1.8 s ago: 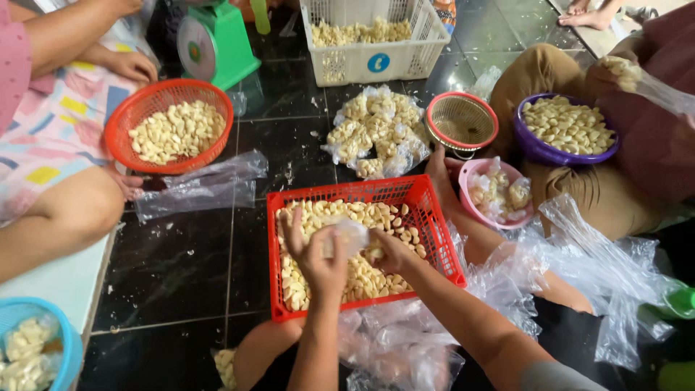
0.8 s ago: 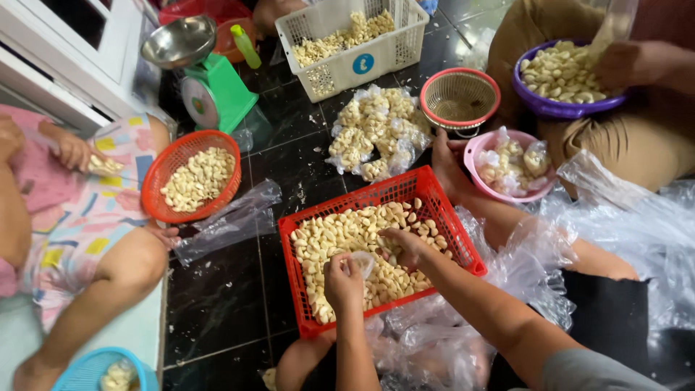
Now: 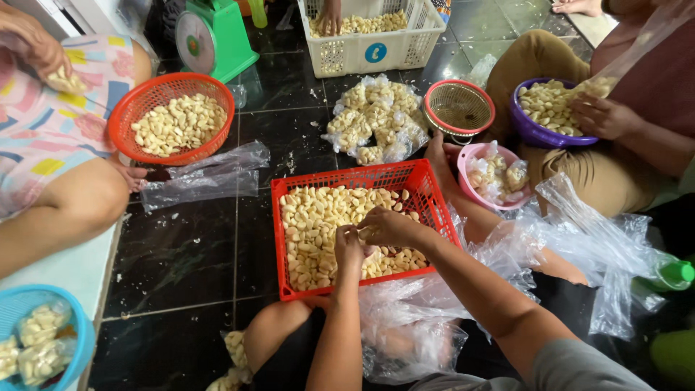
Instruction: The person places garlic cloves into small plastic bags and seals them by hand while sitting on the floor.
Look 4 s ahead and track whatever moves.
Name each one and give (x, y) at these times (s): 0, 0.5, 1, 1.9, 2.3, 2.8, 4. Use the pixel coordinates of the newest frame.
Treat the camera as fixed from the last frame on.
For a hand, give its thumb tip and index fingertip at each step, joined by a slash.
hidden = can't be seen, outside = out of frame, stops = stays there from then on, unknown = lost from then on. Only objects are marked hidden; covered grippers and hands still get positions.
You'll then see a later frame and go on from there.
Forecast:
small clear plastic bag: (366, 245) (365, 239) (376, 230) (378, 254) (373, 243) (376, 244) (361, 235)
left hand: (355, 228)/(356, 227) (358, 226)/(357, 228) (371, 232)/(364, 221) (368, 249)/(347, 229) (369, 245)/(360, 226) (370, 240)/(367, 236) (352, 230)/(353, 230)
right hand: (366, 243)/(357, 227) (366, 241)/(361, 221) (371, 237)/(376, 223) (381, 243)/(371, 229) (371, 246)/(365, 235) (376, 237)/(380, 230) (371, 228)/(371, 211)

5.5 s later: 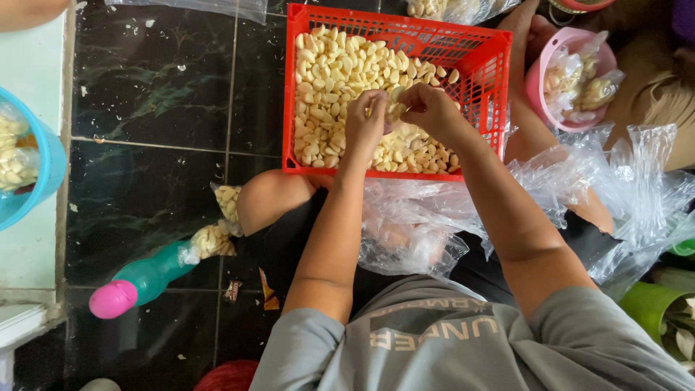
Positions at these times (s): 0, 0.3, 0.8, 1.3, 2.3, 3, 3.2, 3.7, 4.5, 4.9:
small clear plastic bag: (394, 113) (399, 113) (407, 107) (375, 97) (369, 107) (371, 103) (367, 100) (366, 96) (420, 93) (433, 77)
left hand: (387, 99)/(390, 95) (391, 100)/(393, 98) (396, 95)/(399, 88) (370, 82)/(372, 71) (359, 91)/(357, 95) (361, 84)/(360, 86) (351, 81)/(354, 85) (350, 91)/(361, 67) (414, 136)/(414, 124) (423, 133)/(417, 119)
right hand: (397, 120)/(398, 104) (408, 115)/(402, 113) (424, 99)/(419, 103) (376, 163)/(371, 141) (382, 99)/(377, 92) (383, 100)/(374, 87) (381, 107)/(355, 79) (387, 71)/(382, 68) (452, 15)/(455, 6) (482, 22)/(499, 17)

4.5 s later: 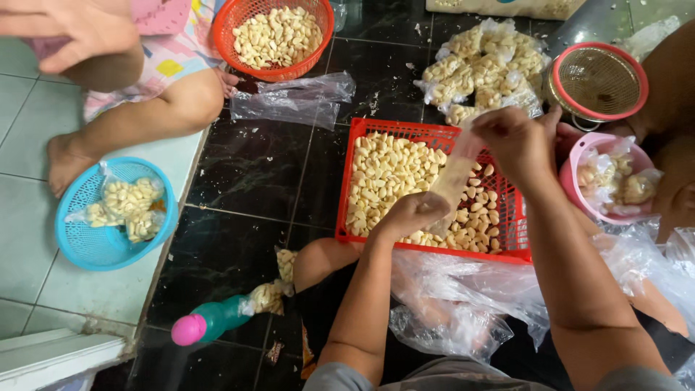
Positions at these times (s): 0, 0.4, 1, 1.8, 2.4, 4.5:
small clear plastic bag: (451, 182) (460, 171) (426, 177) (466, 225) (455, 224) hidden
left hand: (446, 216)/(447, 207) (453, 214)/(448, 203) (413, 184)/(435, 186) (452, 231)/(460, 180) (438, 205)/(404, 179) (403, 185)/(392, 163)
right hand: (473, 128)/(475, 123) (496, 133)/(510, 130) (436, 192)/(421, 193) (445, 225)/(439, 214) (444, 222)/(442, 211) (582, 173)/(603, 191)

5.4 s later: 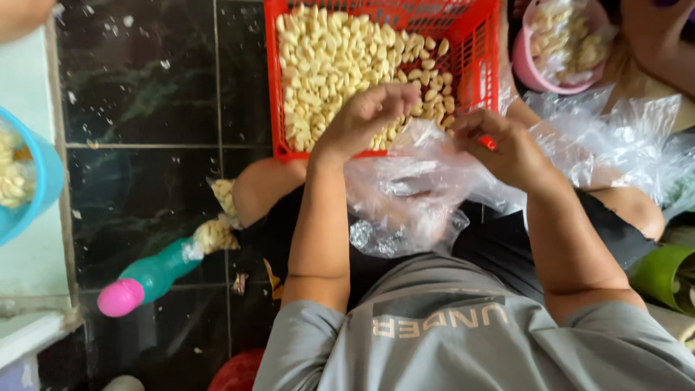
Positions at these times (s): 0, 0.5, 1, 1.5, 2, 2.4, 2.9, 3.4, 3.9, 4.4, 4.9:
small clear plastic bag: (426, 141) (431, 54) (424, 80) (410, 94) (411, 101) (405, 101) (402, 107) (329, 66) (340, 78) (360, 77) (360, 80)
left hand: (396, 105)/(412, 99) (401, 92)/(394, 89) (386, 89)/(386, 83) (398, 103)/(400, 111) (404, 108)/(402, 107) (387, 115)/(386, 91) (393, 98)/(387, 95) (311, 73)/(307, 56) (325, 70)/(320, 57) (347, 70)/(344, 64) (342, 70)/(348, 65)
right hand: (453, 144)/(449, 128) (399, 105)/(413, 64) (408, 99)/(416, 86) (411, 121)/(408, 96) (408, 117)/(414, 102) (419, 120)/(426, 109) (393, 112)/(400, 85) (331, 112)/(352, 71) (354, 121)/(365, 125) (379, 91)/(368, 62) (371, 82)/(352, 68)

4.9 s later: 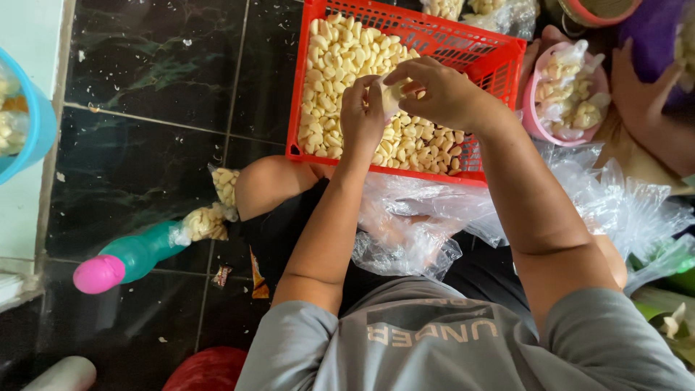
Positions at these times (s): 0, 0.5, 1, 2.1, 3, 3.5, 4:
small clear plastic bag: (391, 98) (385, 96) (386, 99) (402, 106) (406, 102) (403, 106) (414, 88)
left hand: (375, 84)/(380, 80) (372, 82)/(379, 79) (373, 83)/(380, 83) (388, 89)/(389, 90) (393, 89)/(395, 84) (392, 85)/(388, 66) (417, 106)/(426, 106)
right hand: (403, 101)/(386, 84) (374, 151)/(374, 118) (384, 150)/(375, 141) (405, 94)/(408, 91) (419, 96)/(423, 92) (421, 91)/(423, 89) (517, 27)/(544, 8)

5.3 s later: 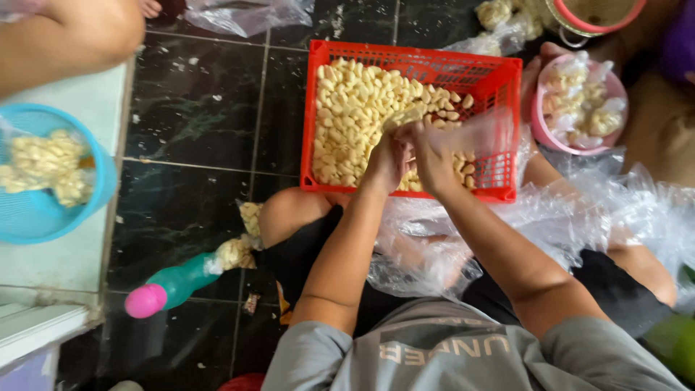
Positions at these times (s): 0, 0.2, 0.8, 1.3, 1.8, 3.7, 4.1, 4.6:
small clear plastic bag: (410, 122) (382, 117) (440, 169) (427, 169) (412, 161) hidden hidden hidden
left hand: (392, 116)/(413, 133) (370, 117)/(395, 107) (431, 184)/(443, 129) (412, 151)/(376, 121) (413, 143)/(378, 101) (404, 133)/(390, 104) (399, 132)/(395, 112) (422, 156)/(442, 143)
right hand: (415, 124)/(397, 134) (426, 140)/(419, 138) (428, 153)/(421, 149) (414, 157)/(415, 146) (424, 159)/(417, 130) unknown

